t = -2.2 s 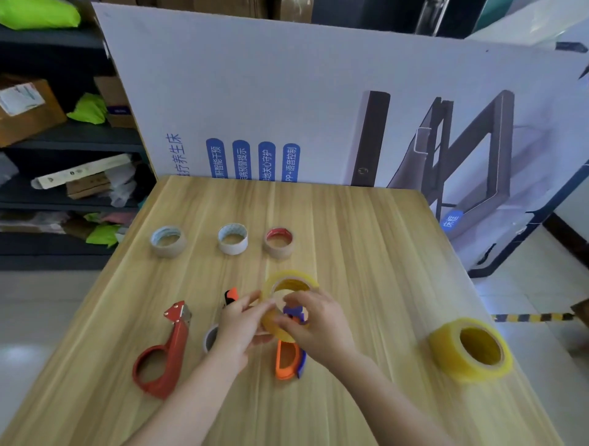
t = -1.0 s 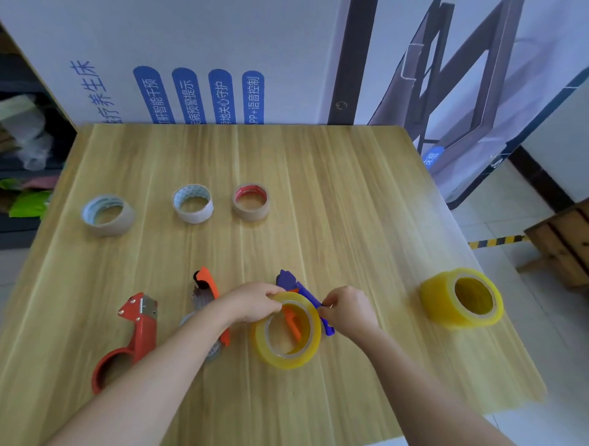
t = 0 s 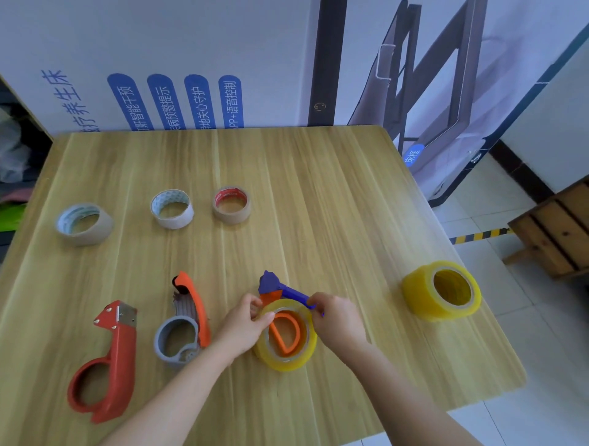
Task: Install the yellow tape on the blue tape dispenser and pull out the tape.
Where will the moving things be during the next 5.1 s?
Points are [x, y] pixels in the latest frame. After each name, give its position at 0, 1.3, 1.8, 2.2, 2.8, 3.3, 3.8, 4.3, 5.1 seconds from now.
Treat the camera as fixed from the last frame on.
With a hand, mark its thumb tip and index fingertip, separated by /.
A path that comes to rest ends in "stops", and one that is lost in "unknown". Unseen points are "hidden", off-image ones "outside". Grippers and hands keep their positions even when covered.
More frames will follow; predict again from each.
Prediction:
yellow tape roll: [285, 335] [253, 264] [202, 248] [191, 227] [184, 239] [196, 234] [199, 261] [210, 263] [218, 273]
blue and orange tape dispenser: [283, 310] [222, 239] [152, 174] [128, 125] [133, 138] [145, 152] [145, 208] [164, 185] [144, 201]
left hand: [273, 311]/[266, 305] [208, 210]/[243, 211] [135, 157]/[181, 114] [148, 153]/[159, 137] [95, 93]/[108, 122] [67, 59]/[82, 83] outside/[64, 38] outside outside
right hand: [316, 307]/[306, 302] [252, 264]/[237, 263] [195, 221]/[188, 221] [154, 193]/[171, 210] [163, 258]/[174, 231] [148, 218]/[188, 220] [141, 257]/[178, 244] [155, 242]/[175, 243] [180, 227]/[180, 252]

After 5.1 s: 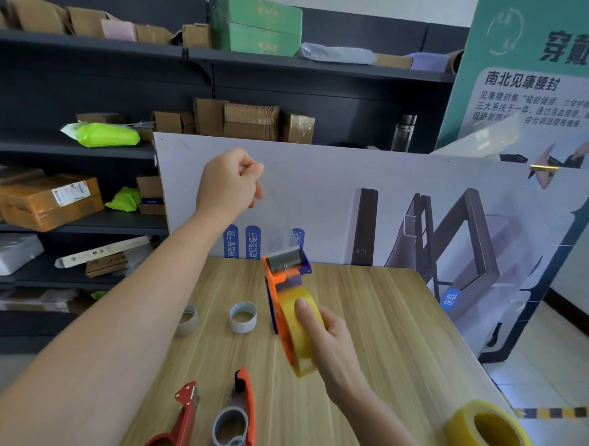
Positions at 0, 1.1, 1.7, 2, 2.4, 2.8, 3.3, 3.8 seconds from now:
yellow tape roll: [302, 331] [303, 327] [315, 315] [327, 304] [328, 299] [329, 303] [374, 399] outside
blue and orange tape dispenser: [283, 290] [284, 290] [305, 284] [320, 277] [323, 274] [325, 280] [354, 365] outside
left hand: [255, 159]/[257, 169] [232, 151]/[234, 161] [248, 250]/[254, 254] [268, 289]/[278, 289] [293, 300]/[303, 310] [303, 309]/[314, 325] [343, 413]/[346, 426] outside
right hand: [296, 301]/[282, 320] [302, 299]/[288, 323] [332, 297]/[316, 299] [348, 279]/[330, 281] [352, 274]/[336, 276] [349, 277]/[336, 279] [365, 357]/[356, 369] outside

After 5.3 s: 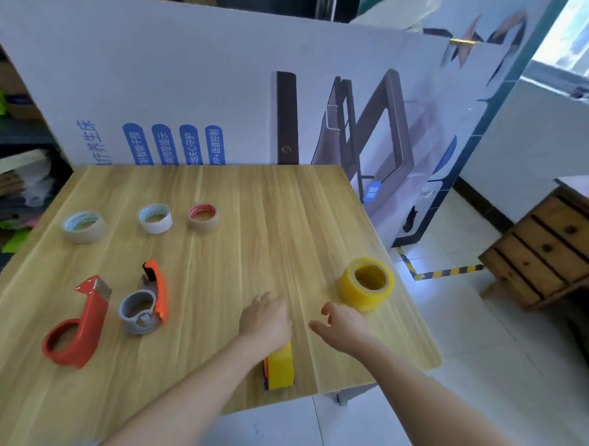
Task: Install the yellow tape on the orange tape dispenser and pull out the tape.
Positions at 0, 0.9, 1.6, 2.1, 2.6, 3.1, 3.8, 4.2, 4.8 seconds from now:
yellow tape roll: [280, 362] hidden hidden [272, 330] stops
blue and orange tape dispenser: [269, 364] [275, 320] stops
yellow tape roll: [368, 280] [368, 278] [366, 214] [340, 173] [317, 162] [306, 152] [283, 154] [263, 165] [246, 196]
left hand: [286, 315]/[280, 306] [355, 270]/[349, 263] [358, 199]/[369, 209] [336, 184]/[336, 174] [317, 142]/[295, 115] [327, 177]/[300, 121] [300, 167]/[270, 119] [282, 208]/[259, 135] [272, 233]/[234, 155]
right hand: [309, 318]/[324, 310] [376, 272]/[382, 270] [375, 216]/[372, 205] [358, 164]/[349, 162] [312, 175]/[305, 163] [312, 140]/[292, 153] [286, 151]/[279, 152] [270, 162]/[255, 167] [253, 197]/[230, 204]

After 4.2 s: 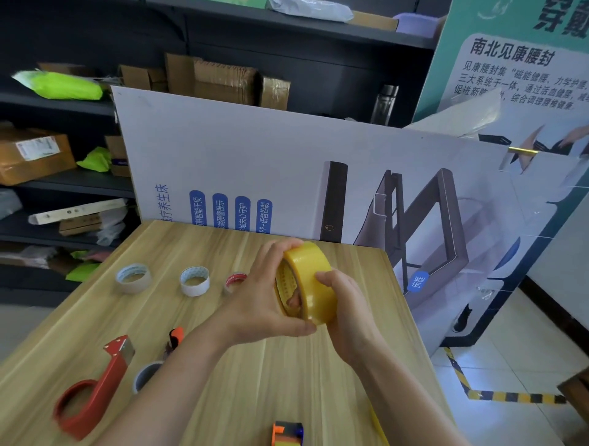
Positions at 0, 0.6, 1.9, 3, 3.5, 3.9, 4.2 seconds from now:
yellow tape roll: [306, 283] [280, 326] outside outside outside outside outside
left hand: [318, 329]/[307, 246] [302, 370]/[278, 277] outside outside/[7, 214] outside outside outside
right hand: [314, 278]/[297, 284] [289, 327]/[263, 336] outside [6, 254]/[1, 245] outside outside outside

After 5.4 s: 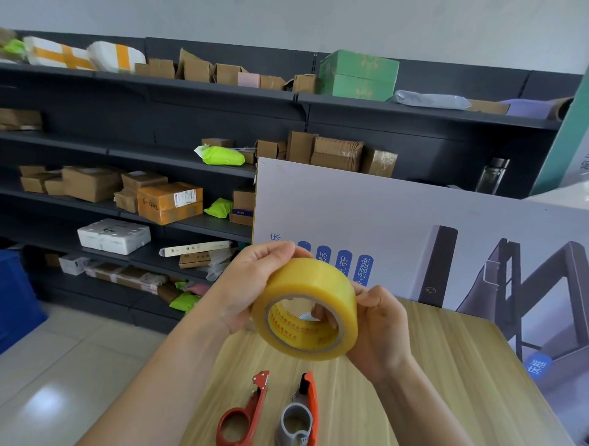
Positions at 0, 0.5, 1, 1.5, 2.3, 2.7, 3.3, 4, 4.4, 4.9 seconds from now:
yellow tape roll: [305, 309] [306, 319] [308, 313] [309, 304] [322, 314] [322, 324] [326, 331] [324, 328] [322, 306] [335, 315]
left hand: [294, 243]/[314, 260] [330, 257]/[312, 286] [310, 248]/[305, 287] [298, 273]/[304, 284] [302, 297]/[326, 276] [304, 302]/[326, 280] [302, 311]/[331, 291] [321, 311]/[337, 281] [316, 279]/[316, 254] [328, 279]/[342, 264]
right hand: [353, 306]/[319, 293] [335, 300]/[314, 284] [354, 310]/[321, 297] [360, 305]/[320, 288] [355, 293]/[334, 292] [352, 296]/[321, 288] [354, 301]/[337, 294] [363, 261]/[337, 259] [327, 305]/[313, 296] [349, 288]/[332, 285]

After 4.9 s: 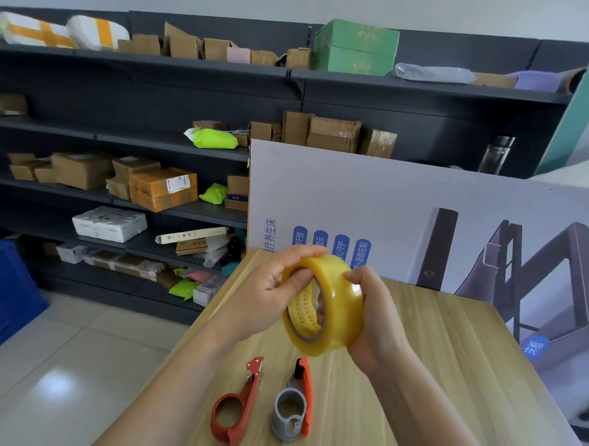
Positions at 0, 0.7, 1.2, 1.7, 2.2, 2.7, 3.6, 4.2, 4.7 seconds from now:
yellow tape roll: [322, 304] [330, 295] [335, 289] [329, 295] [322, 288] [313, 288] [304, 283] [302, 281] [298, 276]
left hand: [314, 267]/[330, 250] [322, 263]/[334, 245] [341, 275]/[338, 247] [324, 256]/[331, 243] [321, 247]/[321, 256] [306, 234]/[318, 250] [303, 225]/[313, 243] [298, 233]/[310, 261] [303, 229]/[302, 244]
right hand: [337, 276]/[320, 273] [337, 279]/[322, 285] [344, 276]/[323, 268] [338, 274]/[324, 267] [336, 277]/[306, 267] [330, 277]/[299, 267] [315, 274]/[290, 264] [310, 275]/[282, 265] [308, 259]/[283, 255]

